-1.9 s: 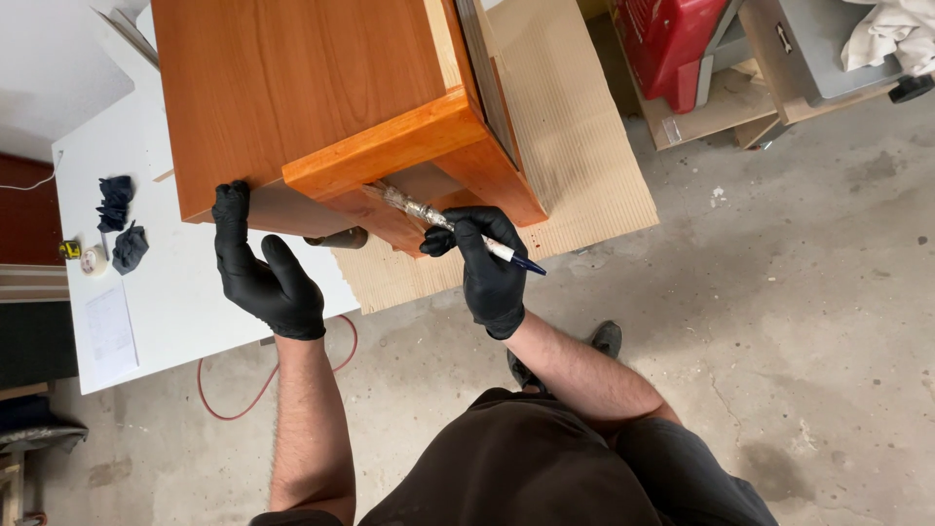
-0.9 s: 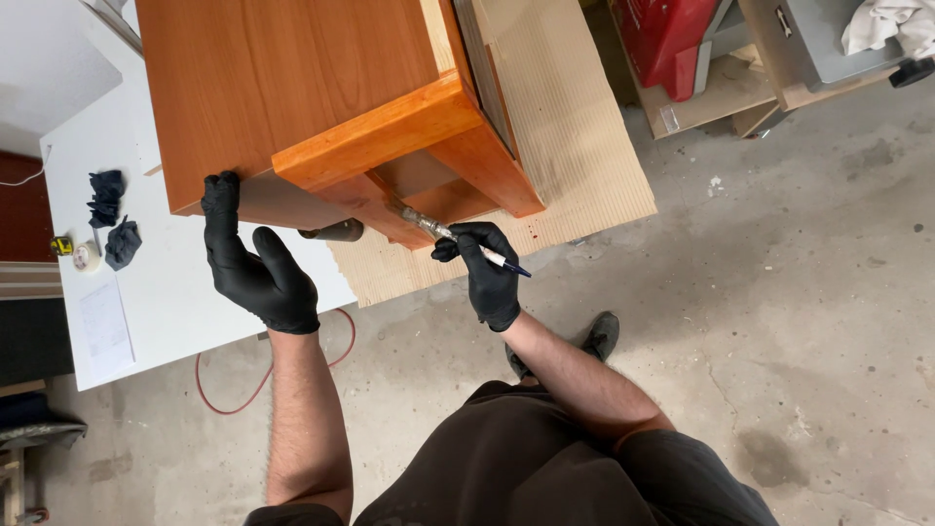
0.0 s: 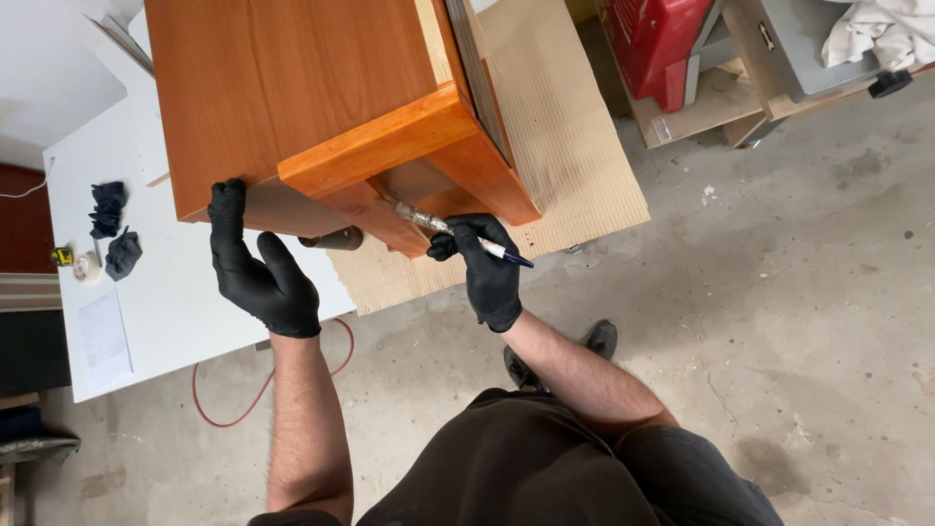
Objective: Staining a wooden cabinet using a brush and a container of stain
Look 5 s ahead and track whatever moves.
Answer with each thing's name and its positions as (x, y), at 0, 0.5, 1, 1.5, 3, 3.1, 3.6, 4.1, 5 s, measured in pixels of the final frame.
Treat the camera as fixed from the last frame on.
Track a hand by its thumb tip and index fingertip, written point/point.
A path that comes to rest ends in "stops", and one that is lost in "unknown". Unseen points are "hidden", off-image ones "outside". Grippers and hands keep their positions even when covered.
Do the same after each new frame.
paintbrush with white and blue handle: (453, 229) (453, 233) (460, 248) (461, 247) (471, 247) (462, 254) (453, 251) (470, 256) (478, 244)
right hand: (453, 227)/(444, 221) (460, 231)/(448, 225) (465, 244)/(457, 241) (465, 243)/(458, 241) (474, 244)/(469, 241) (461, 248)/(456, 247) (450, 247)/(445, 245) (469, 250)/(465, 250) (478, 238)/(473, 239)

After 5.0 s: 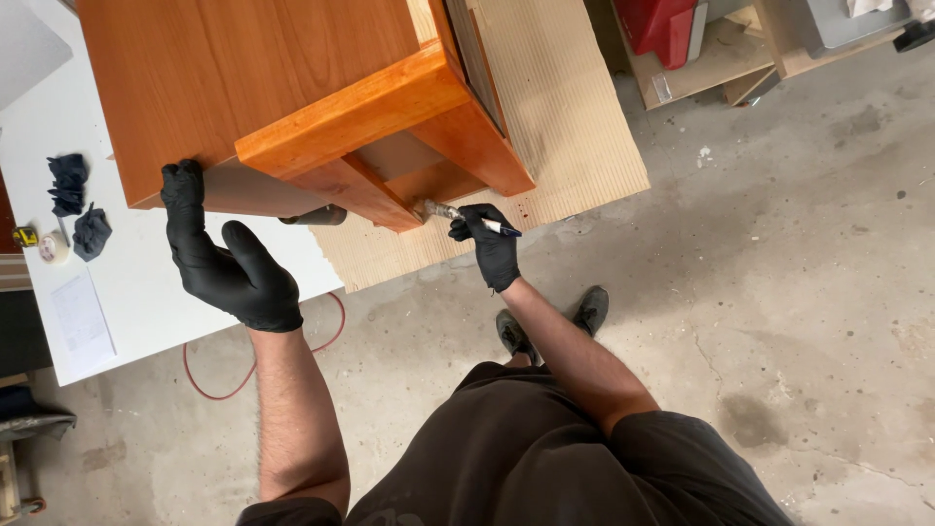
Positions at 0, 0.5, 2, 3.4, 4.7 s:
paintbrush with white and blue handle: (467, 218) (474, 238) (463, 237) stops
right hand: (468, 211)/(462, 212) (479, 236)/(477, 233) (463, 232)/(459, 232) (464, 225)/(457, 227) (460, 225)/(454, 227)

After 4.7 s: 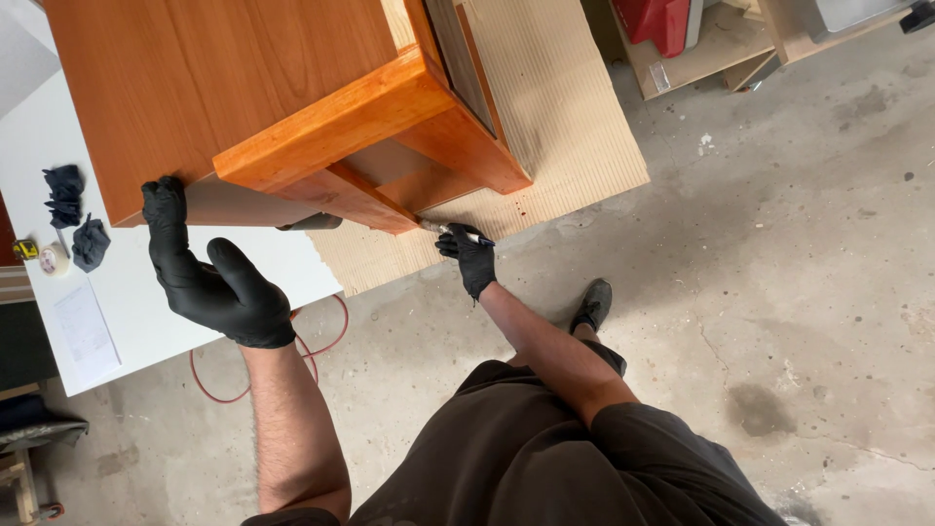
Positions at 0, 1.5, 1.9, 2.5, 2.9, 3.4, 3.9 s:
paintbrush with white and blue handle: (454, 231) (443, 211) (429, 193) (355, 249) (357, 250) (418, 211) (397, 259)
left hand: (203, 242)/(167, 197) (193, 240)/(149, 196) (194, 239)/(148, 197) (200, 237)/(148, 201) (199, 294)/(143, 266) (298, 329)/(279, 308) (318, 344)/(312, 325)
right hand: (454, 224)/(448, 226) (441, 200)/(431, 204) (423, 179)/(407, 184) (358, 259)/(337, 229) (342, 246)/(335, 241) (400, 242)/(395, 240) (385, 255)/(380, 252)

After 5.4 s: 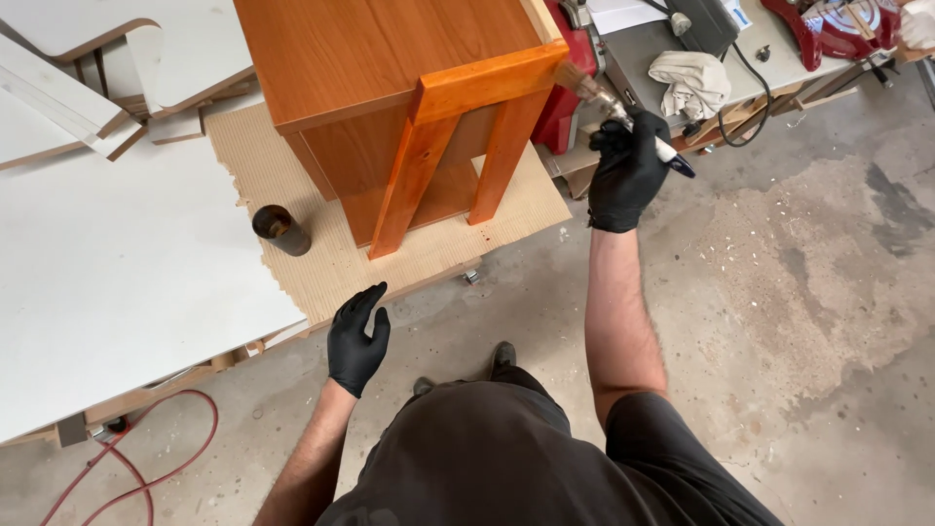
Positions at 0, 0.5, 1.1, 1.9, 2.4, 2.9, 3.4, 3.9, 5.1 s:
paintbrush with white and blue handle: (625, 118) (566, 142) (567, 111) (583, 222) (585, 250) (555, 263) (432, 284) (402, 280) (607, 220)
left hand: (378, 311)/(382, 284) (396, 303)/(400, 276) (411, 301)/(417, 274) (468, 304)/(473, 287) (536, 300)/(535, 311) (507, 320)/(512, 336) (378, 352)/(382, 367) (330, 364)/(332, 380) (461, 280)/(465, 287)
right hand: (633, 114)/(621, 112) (581, 134)/(572, 138) (576, 100)/(567, 105) (585, 223)/(584, 219) (583, 251)/(580, 246) (547, 267)/(547, 259) (426, 285)/(426, 277) (396, 279)/(397, 272) (609, 216)/(614, 213)

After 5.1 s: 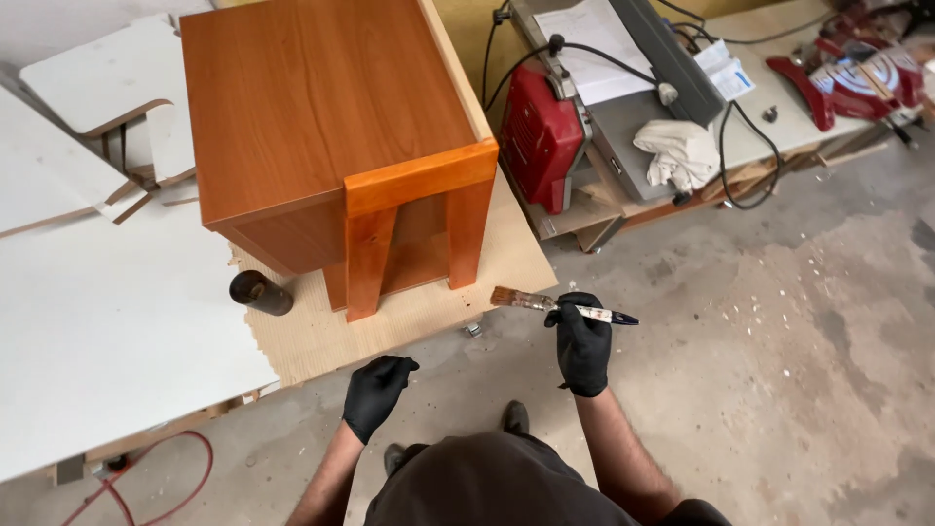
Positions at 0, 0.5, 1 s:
paintbrush with white and blue handle: (561, 305) (593, 246) (619, 168)
left hand: (409, 361)/(415, 367) (321, 343)/(314, 346) (244, 283)/(260, 283)
right hand: (564, 301)/(568, 298) (591, 256)/(603, 243) (625, 165)/(619, 166)

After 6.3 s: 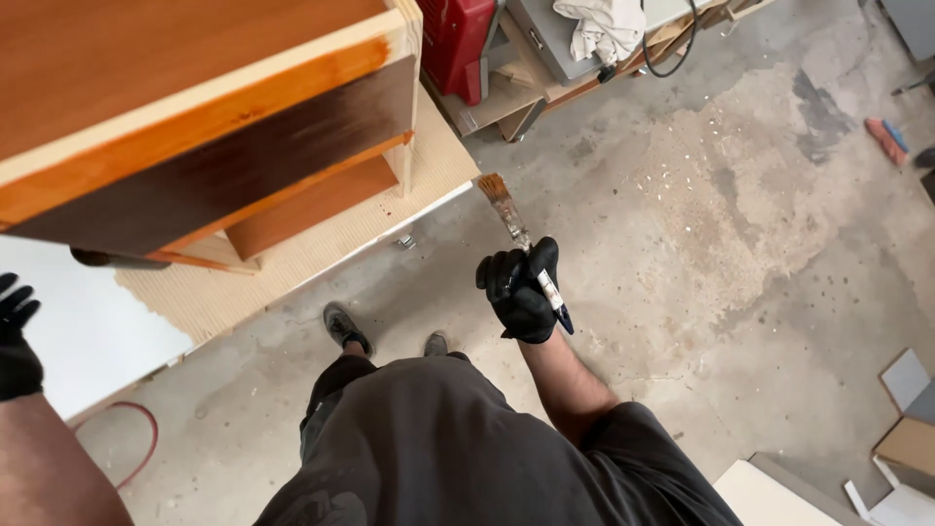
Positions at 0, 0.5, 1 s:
paintbrush with white and blue handle: (526, 248) (434, 308) (341, 323)
right hand: (518, 292)/(531, 274) (435, 318)/(428, 308) (365, 308)/(339, 299)

